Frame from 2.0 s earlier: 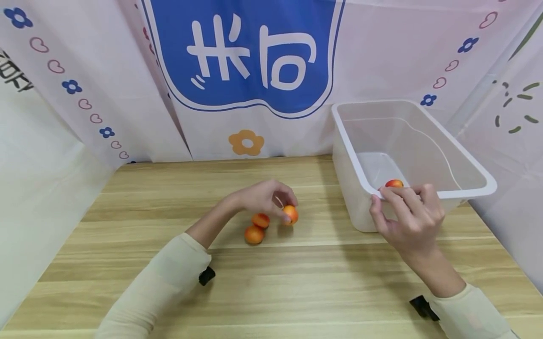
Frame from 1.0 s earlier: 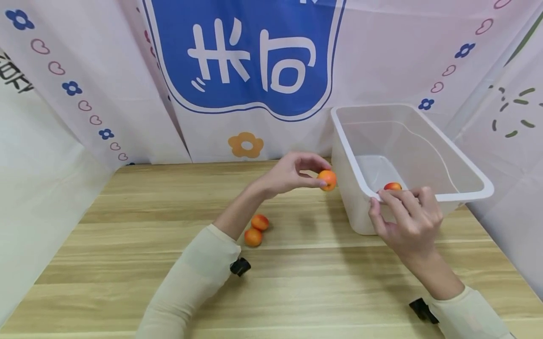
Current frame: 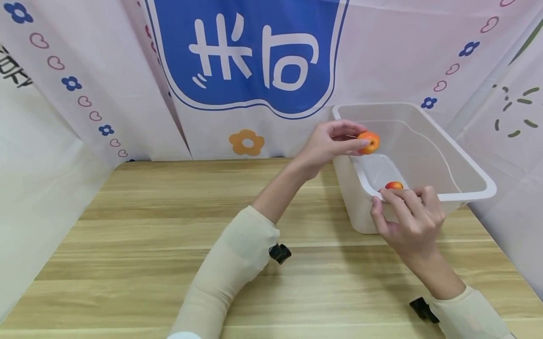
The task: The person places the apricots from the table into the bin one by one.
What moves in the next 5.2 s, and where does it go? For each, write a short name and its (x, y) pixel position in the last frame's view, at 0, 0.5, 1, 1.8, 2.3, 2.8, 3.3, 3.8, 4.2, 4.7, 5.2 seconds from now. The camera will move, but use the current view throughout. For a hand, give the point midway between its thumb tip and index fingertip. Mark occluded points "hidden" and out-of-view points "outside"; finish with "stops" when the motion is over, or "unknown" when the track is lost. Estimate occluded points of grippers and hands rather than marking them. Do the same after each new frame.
orange-red apricot: (368, 142) (390, 139) (413, 136) (412, 140) (390, 150) (367, 161) stops
left hand: (358, 138) (381, 136) (403, 133) (407, 128) (405, 127) (389, 132) (350, 139) (315, 169) (287, 188) (265, 213) (260, 218)

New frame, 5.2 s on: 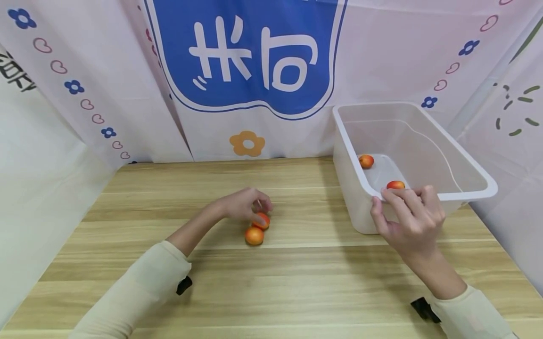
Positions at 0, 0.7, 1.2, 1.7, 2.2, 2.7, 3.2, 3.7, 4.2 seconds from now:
orange-red apricot: (261, 221) (267, 217) (287, 197) (309, 176) (334, 153) (364, 136) (402, 130) (416, 136) (366, 171)
left hand: (261, 219) (266, 214) (284, 194) (304, 172) (327, 148) (357, 130) (396, 125) (411, 133) (405, 135)

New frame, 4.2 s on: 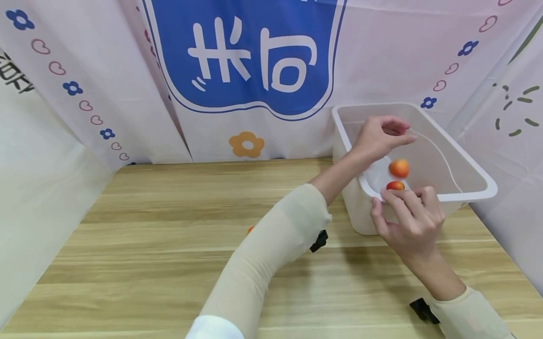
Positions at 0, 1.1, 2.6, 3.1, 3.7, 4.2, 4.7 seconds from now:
orange apricot: (250, 230) (250, 230) (250, 230) (250, 230) (253, 241) (259, 233) (287, 207)
left hand: (404, 135) (374, 140) (274, 199) (258, 218) (254, 237) (260, 233) (288, 203)

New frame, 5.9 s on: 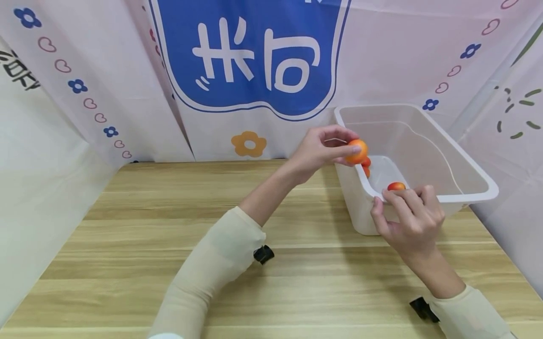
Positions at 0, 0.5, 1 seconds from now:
orange apricot: (356, 151) (378, 143) (400, 145)
left hand: (350, 146) (370, 137) (392, 139)

